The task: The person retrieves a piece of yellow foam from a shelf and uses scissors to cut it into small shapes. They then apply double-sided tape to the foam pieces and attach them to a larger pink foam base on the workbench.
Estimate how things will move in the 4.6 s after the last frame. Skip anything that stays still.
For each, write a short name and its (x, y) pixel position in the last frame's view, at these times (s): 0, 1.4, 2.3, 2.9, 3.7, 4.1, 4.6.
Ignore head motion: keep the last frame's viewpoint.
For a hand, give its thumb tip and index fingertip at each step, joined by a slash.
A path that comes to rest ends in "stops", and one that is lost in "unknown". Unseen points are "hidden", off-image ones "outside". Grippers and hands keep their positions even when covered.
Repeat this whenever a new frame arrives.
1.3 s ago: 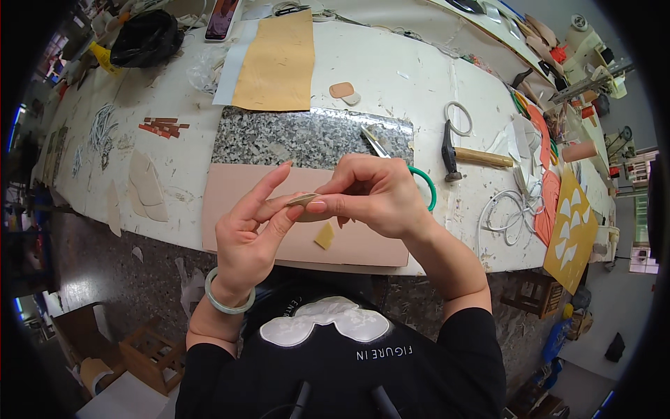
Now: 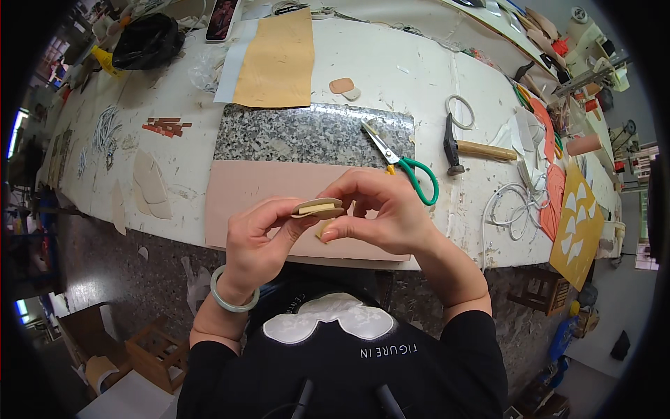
pink-beige rounded leather patch: (319, 202) hidden (331, 193) (335, 205) hidden hidden hidden
white-gray rounded backing patch: (323, 215) (321, 207) (335, 207) (338, 216) (337, 217) (334, 215) (337, 205)
left hand: (306, 222)/(310, 207) (309, 213)/(303, 174) (321, 214)/(322, 199) (321, 221)/(321, 206) (326, 217)/(328, 207) (325, 218)/(326, 205) (326, 212)/(326, 200)
right hand: (328, 223)/(327, 208) (349, 213)/(334, 181) (347, 206)/(341, 191) (350, 219)/(337, 210) (349, 214)/(337, 206) (350, 211)/(339, 201) (355, 206)/(344, 196)

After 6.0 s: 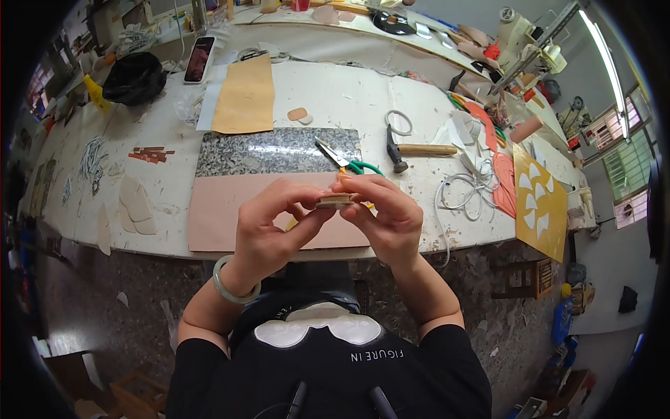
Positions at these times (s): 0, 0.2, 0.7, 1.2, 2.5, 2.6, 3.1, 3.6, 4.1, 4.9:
pink-beige rounded leather patch: (335, 195) (342, 202) (330, 184) (329, 178) (325, 183) (325, 183) (329, 180) (385, 84) (419, 47) (409, 46)
left hand: (326, 214)/(327, 197) (323, 211)/(331, 196) (311, 181)/(330, 165) (321, 193)/(324, 167) (317, 188)/(318, 166) (317, 186)/(319, 165) (323, 186)/(325, 166) (319, 147)/(315, 131) (303, 156)/(300, 146) (300, 166)/(297, 160)
right hand: (342, 213)/(344, 181) (347, 221)/(353, 179) (341, 207)/(338, 189) (347, 183)/(343, 175) (335, 189)/(334, 177) (336, 190)/(335, 176) (339, 186)/(338, 174) (392, 86)/(387, 88) (420, 45)/(419, 47) (412, 43)/(413, 48)

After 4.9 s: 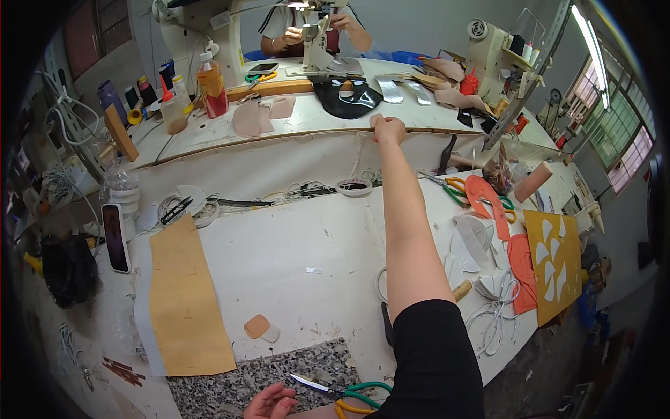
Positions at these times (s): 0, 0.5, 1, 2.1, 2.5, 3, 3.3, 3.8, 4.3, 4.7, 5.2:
white double-sided tape roll: (382, 284) (382, 284) (382, 284) (382, 284) (382, 284) (382, 284) (382, 284) (382, 284) (381, 272) (374, 373) outside
rectangular yellow foam piece: hidden hidden hidden hidden hidden hidden (311, 408) (258, 416) outside outside outside
pink-beige rounded leather patch: (376, 122) (379, 119) hidden (397, 116) (284, 273) (300, 369) outside outside outside stops
white-gray rounded backing patch: hidden hidden hidden hidden hidden hidden (312, 406) (263, 412) outside outside outside
left hand: (284, 400)/(278, 384) (288, 403)/(281, 386) (289, 404)/(283, 388) (287, 404)/(283, 388) (279, 403)/(270, 382) (289, 408)/(297, 392) (294, 415)/(310, 400) outside/(243, 406) outside outside outside
right hand: (380, 117)/(381, 123) (381, 117)/(387, 122) (380, 115)/(382, 111) (399, 112)/(395, 121) (302, 266)/(299, 267) (319, 411)/(305, 406) outside outside (390, 292)/(388, 277) (380, 389)/(372, 380) outside

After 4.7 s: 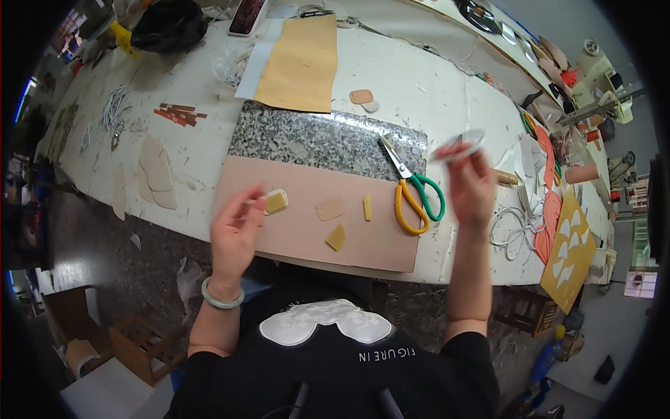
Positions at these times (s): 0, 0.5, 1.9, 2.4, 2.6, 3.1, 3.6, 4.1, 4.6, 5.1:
white double-sided tape roll: (461, 146) (376, 258) (374, 212) (343, 216) (342, 219) (344, 241) (376, 253) (369, 250) (376, 251) (384, 284)
rectangular yellow foam piece: (275, 202) (275, 202) (285, 219) (283, 227) (286, 228) (286, 230) (293, 236) (301, 235) (311, 235) (301, 221)
left hand: (265, 207)/(267, 188) (333, 245)/(344, 236) (279, 234)/(277, 220) (271, 233)/(268, 223) (280, 231)/(276, 223) (286, 225)/(280, 221) (286, 262)/(287, 239) (287, 236)/(300, 223) (302, 241)/(309, 227) (295, 218)/(294, 211)
right hand: (462, 159)/(459, 147) (329, 280)/(336, 259) (328, 212)/(324, 194) (298, 225)/(302, 217) (299, 224)/(303, 217) (305, 234)/(301, 227) (333, 242)/(317, 235) (316, 241)/(311, 215) (327, 239)/(328, 223) (337, 266)/(334, 247)

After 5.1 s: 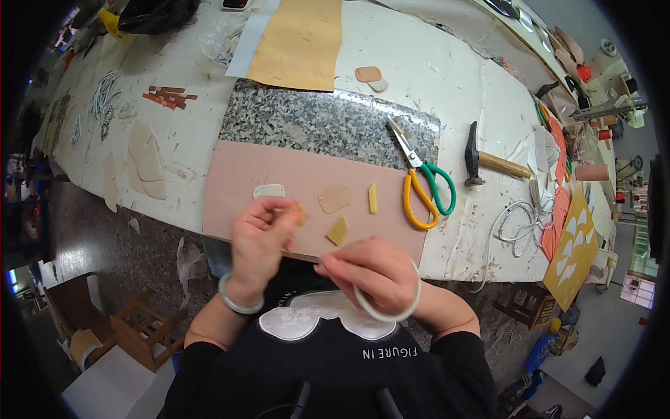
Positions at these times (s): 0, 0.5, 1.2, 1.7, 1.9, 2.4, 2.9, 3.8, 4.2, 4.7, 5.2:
white double-sided tape roll: (387, 292) (411, 142) (354, 117) stops
rectangular yellow foam piece: (296, 216) (268, 191) (295, 162) (331, 161) (342, 170) (348, 172) (357, 183) (346, 197) (346, 201) stops
left hand: (290, 212)/(289, 204) (260, 195)/(265, 175) (282, 170)/(292, 166) (326, 173)/(336, 164) (336, 181)/(344, 171) (341, 179)/(351, 172) (343, 189)/(353, 191) (345, 212)/(348, 205) (345, 215)/(348, 209) (341, 218)/(347, 215) (338, 218)/(350, 220)
right hand: (336, 269)/(333, 250) (333, 144)/(342, 126) (322, 162)/(312, 144) (349, 180)/(343, 163) (354, 182)/(353, 168) (367, 182)/(359, 170) (368, 191)/(367, 177) (355, 215)/(353, 199) (362, 216)/(354, 204) (362, 218)/(352, 211) (361, 228)/(361, 210)

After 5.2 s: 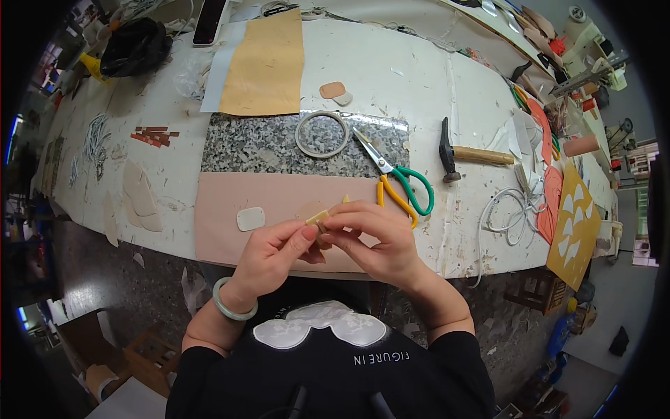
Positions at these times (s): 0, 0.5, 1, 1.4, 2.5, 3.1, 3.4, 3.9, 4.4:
left hand: (309, 231)/(324, 233) (313, 242)/(319, 233) (317, 244)/(320, 237) (317, 241)/(321, 236) (310, 239)/(318, 230) (317, 235)/(324, 224) stops

